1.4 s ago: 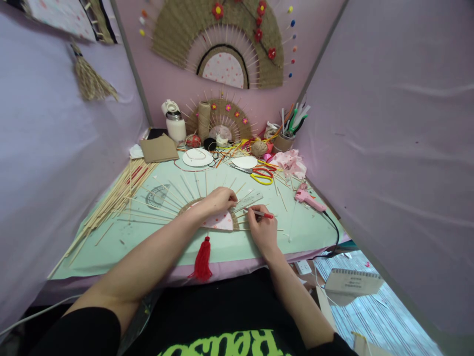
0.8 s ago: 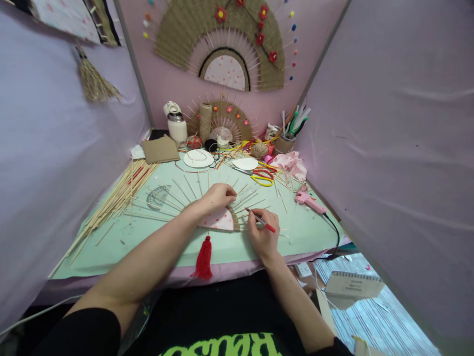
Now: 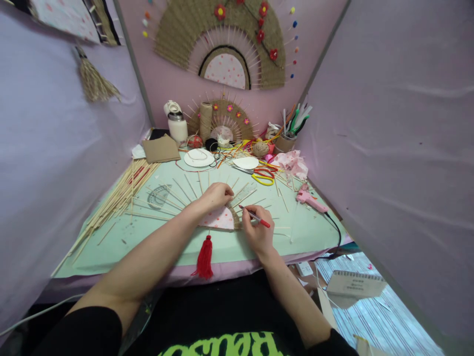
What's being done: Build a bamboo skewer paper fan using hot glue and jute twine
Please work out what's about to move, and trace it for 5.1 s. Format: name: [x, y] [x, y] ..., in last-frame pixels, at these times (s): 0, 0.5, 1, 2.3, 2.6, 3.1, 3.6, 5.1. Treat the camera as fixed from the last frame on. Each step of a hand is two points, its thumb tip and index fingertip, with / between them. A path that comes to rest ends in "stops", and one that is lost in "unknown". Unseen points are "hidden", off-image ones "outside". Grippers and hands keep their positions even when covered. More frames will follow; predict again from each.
red pen: [255, 217] [265, 207] [257, 201] [255, 196] stops
right hand: [246, 210]/[244, 210] [254, 202]/[253, 204] [249, 199]/[248, 202] [248, 198]/[246, 206] stops

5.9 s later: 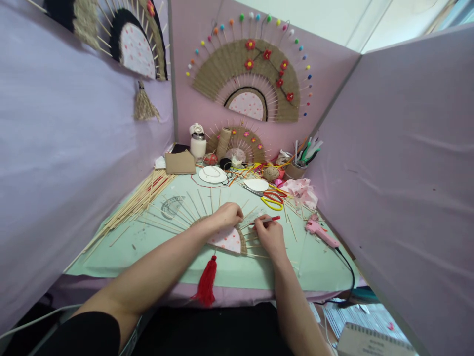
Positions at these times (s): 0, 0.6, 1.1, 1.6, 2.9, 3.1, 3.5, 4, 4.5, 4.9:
red pen: [266, 221] [284, 223] [272, 219] [271, 221] [260, 219] stops
left hand: [241, 220]/[243, 220] [238, 210]/[239, 208] [236, 214]/[238, 213] [236, 217]/[238, 215] stops
right hand: [258, 220]/[255, 226] [275, 213]/[271, 209] [263, 212]/[257, 210] [262, 214]/[256, 214] [253, 215]/[247, 219] stops

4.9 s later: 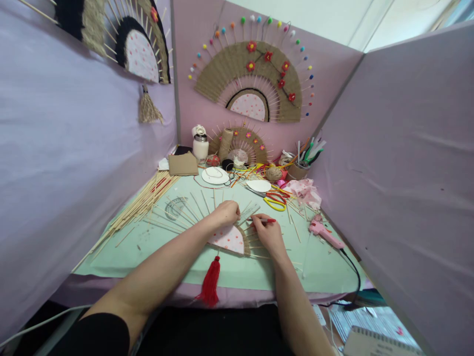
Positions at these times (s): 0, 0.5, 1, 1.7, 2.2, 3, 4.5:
red pen: [262, 221] [263, 221] [263, 221] [263, 222] [263, 221] [266, 218] [248, 228]
right hand: [255, 217]/[249, 221] [255, 217]/[250, 221] [255, 217]/[250, 221] [256, 217]/[251, 221] [255, 217]/[250, 221] [258, 212]/[253, 217] [239, 225]/[234, 222]

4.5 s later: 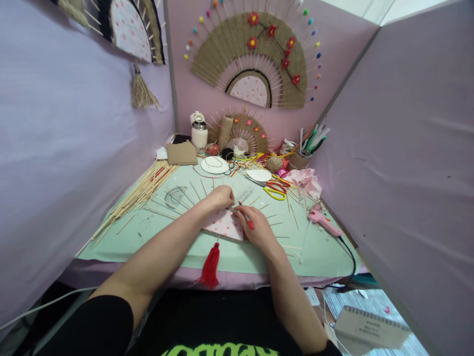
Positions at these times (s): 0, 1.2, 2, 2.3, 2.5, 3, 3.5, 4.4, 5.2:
red pen: [247, 217] [245, 217] [256, 201] stops
right hand: [238, 213]/[233, 211] [238, 213]/[234, 213] [249, 197]/[244, 203] stops

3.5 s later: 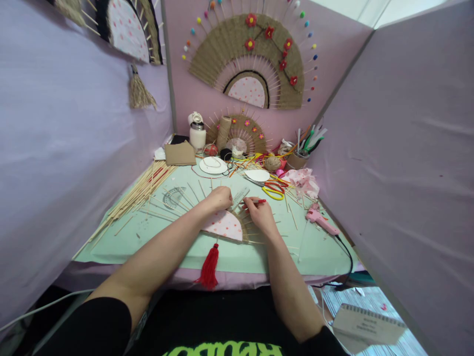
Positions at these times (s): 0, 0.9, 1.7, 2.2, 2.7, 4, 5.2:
red pen: [255, 204] [255, 204] [254, 203] [238, 221] [247, 217] [247, 198] [247, 202]
clear plastic ruler: [239, 198] [239, 198] [240, 198] [232, 191] stops
left hand: [231, 204]/[231, 204] [231, 204]/[231, 204] [231, 204]/[231, 204] [227, 194]/[227, 195] [227, 200]/[227, 201] [224, 203]/[224, 206] [224, 204]/[225, 206]
right hand: [246, 197]/[242, 205] [246, 198]/[242, 206] [245, 198]/[241, 205] [229, 225]/[225, 214] [238, 216]/[233, 209] [241, 198]/[237, 197] [240, 199]/[236, 203]

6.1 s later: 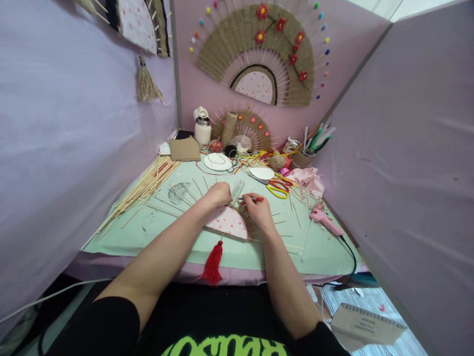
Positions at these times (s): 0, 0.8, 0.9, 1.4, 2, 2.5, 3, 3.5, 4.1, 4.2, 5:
red pen: [252, 199] [252, 199] [252, 199] [253, 199] [254, 198] [255, 198] [252, 199] [250, 200] [250, 196] [249, 196] [247, 188]
clear plastic ruler: [237, 191] [237, 191] [237, 191] [237, 191] [237, 189] [230, 185] stops
right hand: [246, 196]/[240, 200] [246, 197]/[241, 201] [247, 197]/[241, 201] [247, 197]/[241, 200] [248, 195]/[243, 198] [249, 194]/[244, 194] [245, 197]/[241, 194] [243, 198]/[239, 195] [243, 195]/[239, 195] [242, 195]/[237, 196] [239, 187]/[236, 189]

